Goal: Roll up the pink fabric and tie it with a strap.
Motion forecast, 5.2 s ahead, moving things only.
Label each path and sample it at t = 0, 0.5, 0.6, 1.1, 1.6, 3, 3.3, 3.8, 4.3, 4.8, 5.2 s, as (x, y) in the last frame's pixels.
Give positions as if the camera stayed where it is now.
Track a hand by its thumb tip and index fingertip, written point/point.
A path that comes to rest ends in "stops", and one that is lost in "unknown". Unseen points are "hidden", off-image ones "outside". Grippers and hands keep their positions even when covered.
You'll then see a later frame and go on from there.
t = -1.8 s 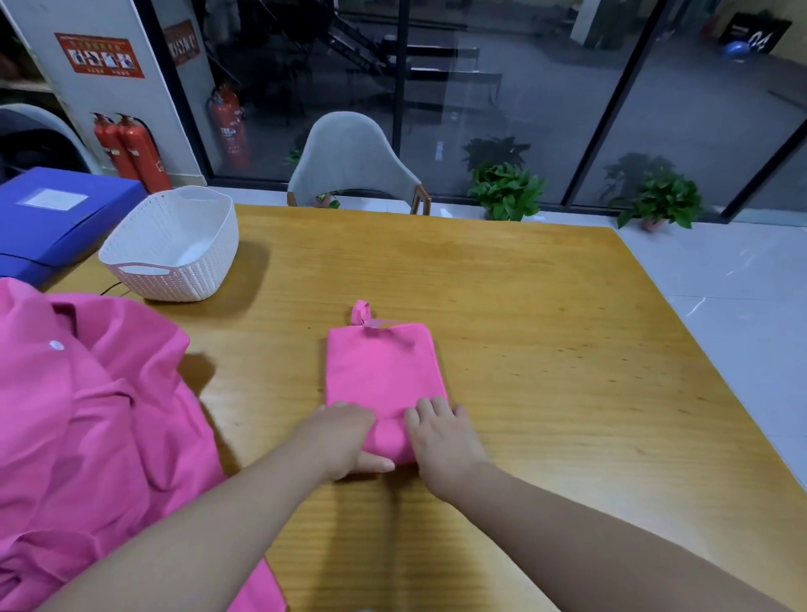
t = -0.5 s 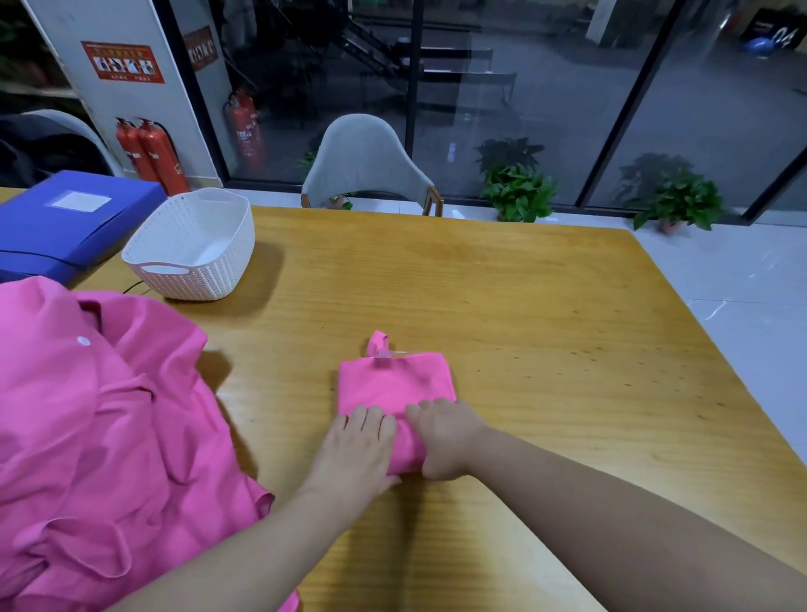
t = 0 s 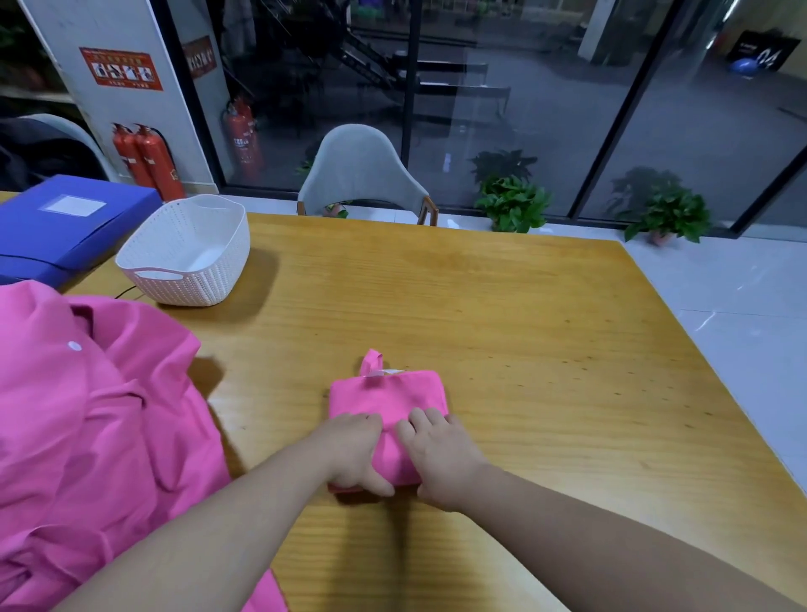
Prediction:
pink fabric with strap and white label: (390, 424) (393, 429) (392, 428) (388, 424) (389, 421) (388, 398) (392, 393) (402, 360) (404, 335) (431, 337) (470, 321)
left hand: (393, 488)/(374, 438) (388, 504)/(376, 437) (390, 481)/(380, 423) (378, 497)/(362, 430) (388, 455)/(380, 402) (400, 412)/(361, 347) (401, 413)/(388, 362) (401, 378)/(372, 339) (393, 379)/(361, 333) (393, 388)/(385, 358) (398, 336)/(403, 310)
right hand: (422, 496)/(408, 438) (416, 470)/(405, 425) (413, 476)/(404, 424) (404, 455)/(395, 408) (403, 436)/(398, 404) (421, 428)/(402, 369) (416, 416)/(402, 359) (427, 381)/(470, 351) (394, 363)/(394, 370) (371, 343)/(373, 351) (450, 326)/(431, 308)

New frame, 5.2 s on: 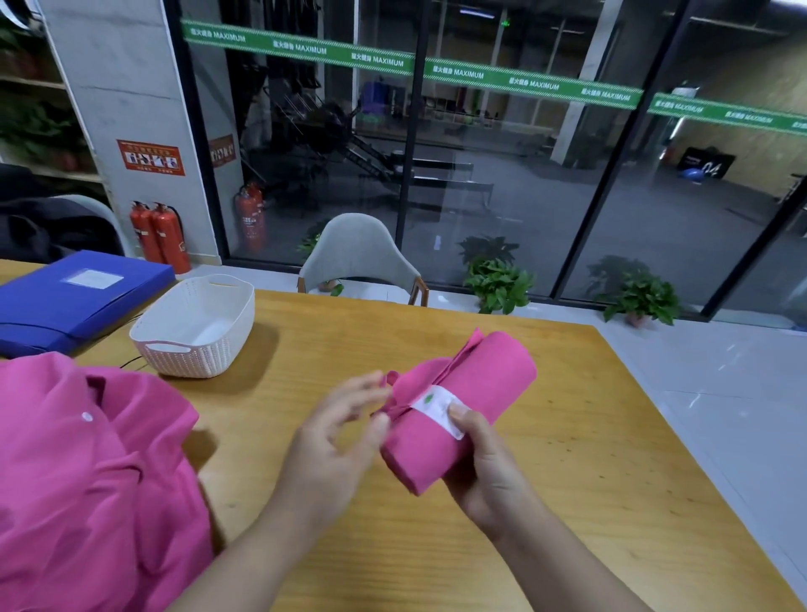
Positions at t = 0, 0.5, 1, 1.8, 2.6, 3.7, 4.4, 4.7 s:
pink fabric with strap and white label: (456, 404) (452, 408) (440, 421) (443, 422) (418, 448) (420, 453) (490, 386) (506, 377)
left hand: (393, 417)/(398, 393) (375, 367)/(388, 375) (357, 387)/(343, 382) (363, 387)/(354, 397) (365, 385)/(367, 349) (365, 387)/(364, 373) (382, 373)/(356, 369) (456, 424)/(469, 434)
right hand: (439, 408)/(422, 389) (464, 420)/(419, 396) (435, 435)/(405, 414) (449, 437)/(419, 420) (406, 452)/(412, 396) (430, 452)/(419, 422) (434, 430)/(461, 381) (455, 406)/(467, 385)

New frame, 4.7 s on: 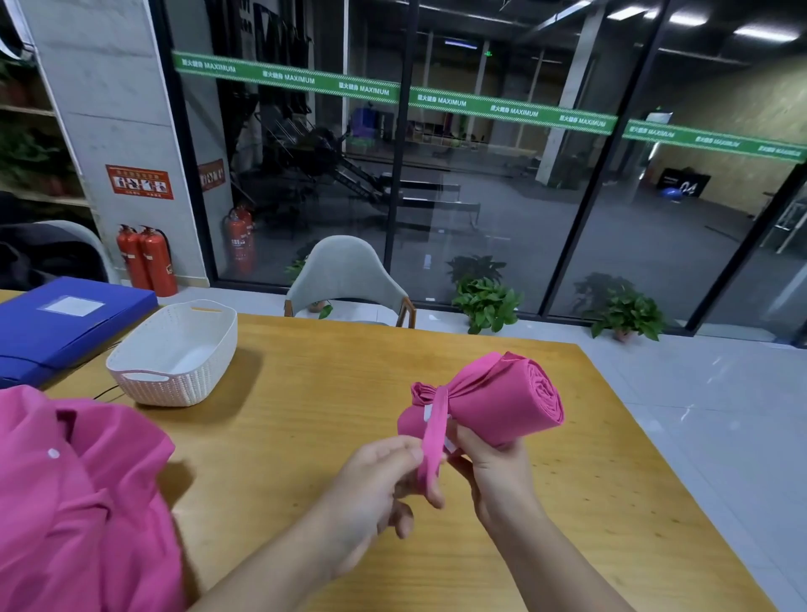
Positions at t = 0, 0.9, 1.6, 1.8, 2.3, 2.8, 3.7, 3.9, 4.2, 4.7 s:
pink fabric with strap and white label: (482, 404) (430, 434) (389, 474) (392, 462) (379, 438) (364, 455) (328, 414) (318, 398) (296, 366) (225, 298)
left hand: (431, 453)/(443, 463) (441, 416)/(417, 332) (399, 482)/(412, 405) (390, 470)/(385, 428) (370, 423)/(355, 408) (343, 426)/(347, 441) (344, 420)/(346, 419) (339, 393)/(337, 400) (306, 351)/(305, 359) (242, 283)/(230, 295)
right hand: (433, 433)/(445, 411) (394, 465)/(411, 416) (394, 523)/(383, 445) (396, 496)/(384, 410) (387, 451)/(384, 481) (393, 473)/(384, 408) (325, 410)/(321, 435) (325, 391)/(304, 415) (298, 364)/(291, 373) (267, 419)/(281, 378)

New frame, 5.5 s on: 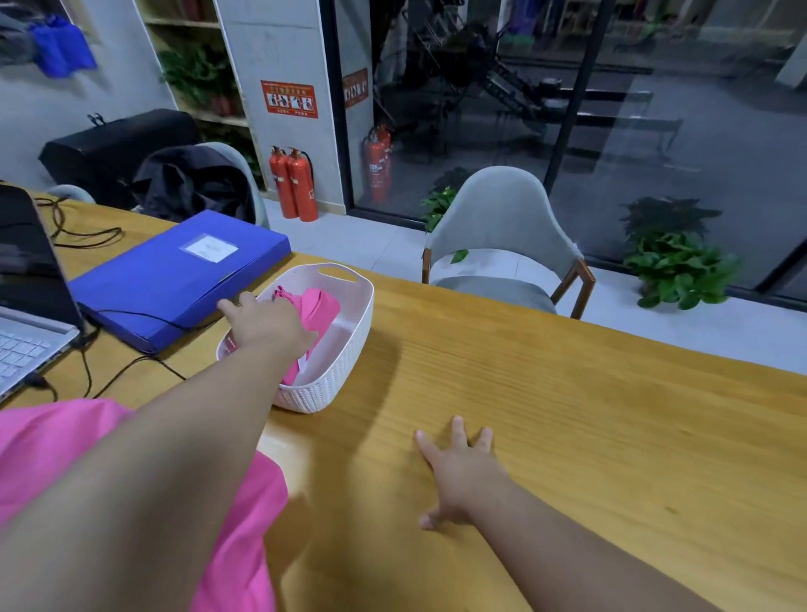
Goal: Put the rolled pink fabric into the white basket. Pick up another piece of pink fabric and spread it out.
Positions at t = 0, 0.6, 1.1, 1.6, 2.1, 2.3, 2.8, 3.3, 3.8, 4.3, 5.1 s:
pink fabric with strap and white label: (303, 326) (304, 323) (241, 444) stops
large pink fabric with snap buttons: (233, 536) (233, 536) (233, 536) (50, 610) outside outside outside outside outside outside outside
left hand: (312, 331)/(279, 331) (317, 328)/(280, 287) (319, 465)/(321, 446) outside/(229, 588) outside/(202, 557) unknown
right hand: (422, 519)/(417, 424) (422, 520)/(417, 430) (399, 574)/(373, 565) outside outside outside unknown

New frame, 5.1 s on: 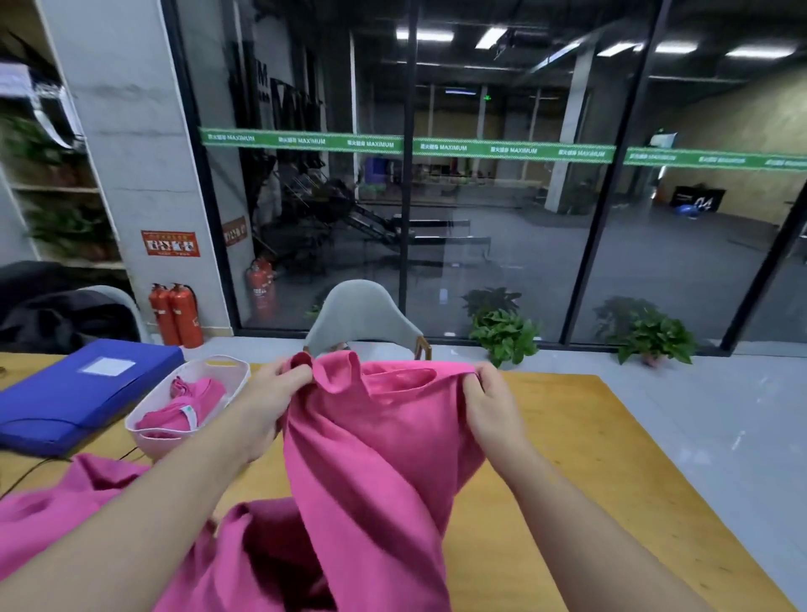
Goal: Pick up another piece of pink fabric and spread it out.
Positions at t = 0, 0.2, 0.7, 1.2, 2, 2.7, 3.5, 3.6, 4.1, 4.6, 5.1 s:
large pink fabric with snap buttons: (366, 492) (383, 497) (342, 387) (450, 267) (461, 270) (533, 77) (440, 270) (418, 267) (453, 273) (393, 321) (432, 326)
left hand: (325, 371)/(323, 370) (378, 394)/(361, 302) (330, 160)/(365, 150) (435, 42)/(395, 36) (448, 28)/(509, 2) outside (404, 29)/(391, 33) outside (252, 52)/(233, 67) outside/(384, 36) (391, 139)/(393, 118)
right hand: (467, 369)/(456, 384) (433, 339)/(434, 359) (450, 352)/(465, 347) (677, 105)/(661, 126) (502, 189)/(509, 173) outside (503, 159)/(516, 146) (551, 198)/(565, 193) outside (458, 142)/(472, 168) (523, 100)/(512, 110)

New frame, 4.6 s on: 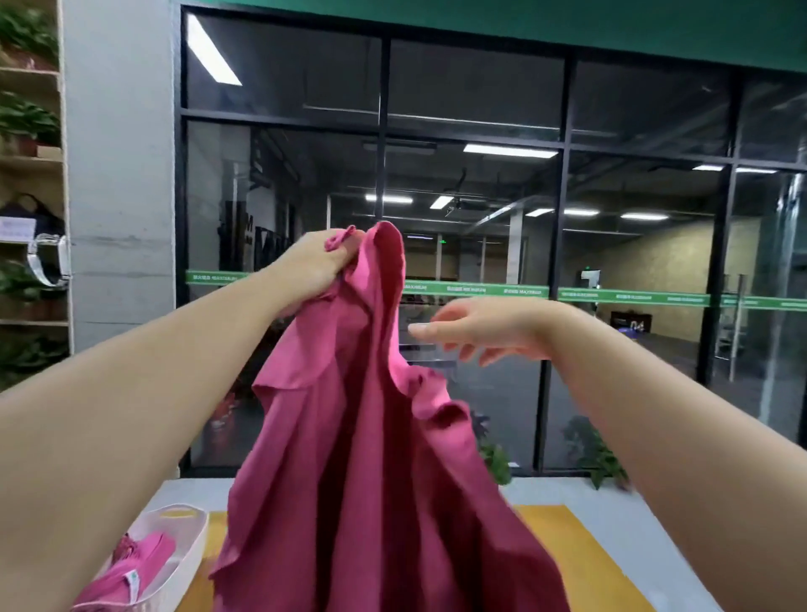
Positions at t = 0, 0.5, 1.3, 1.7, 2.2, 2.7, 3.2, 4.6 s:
large pink fabric with snap buttons: (366, 467) (395, 471) (340, 489) (366, 486) (387, 497) (359, 492) (366, 484) (378, 372)
left hand: (367, 231)/(361, 266) (364, 322)/(366, 309) (366, 211)/(377, 249) (341, 295)/(348, 289) (400, 306)/(391, 328) (382, 280)/(374, 286) (358, 281)/(352, 298) (206, 204)/(214, 204)
right hand: (409, 340)/(421, 347) (452, 302)/(445, 310) (338, 388)/(310, 361) (379, 338)/(384, 348) (390, 322)/(404, 324) (370, 340)/(385, 346) (371, 389)/(378, 382) (511, 276)/(520, 273)

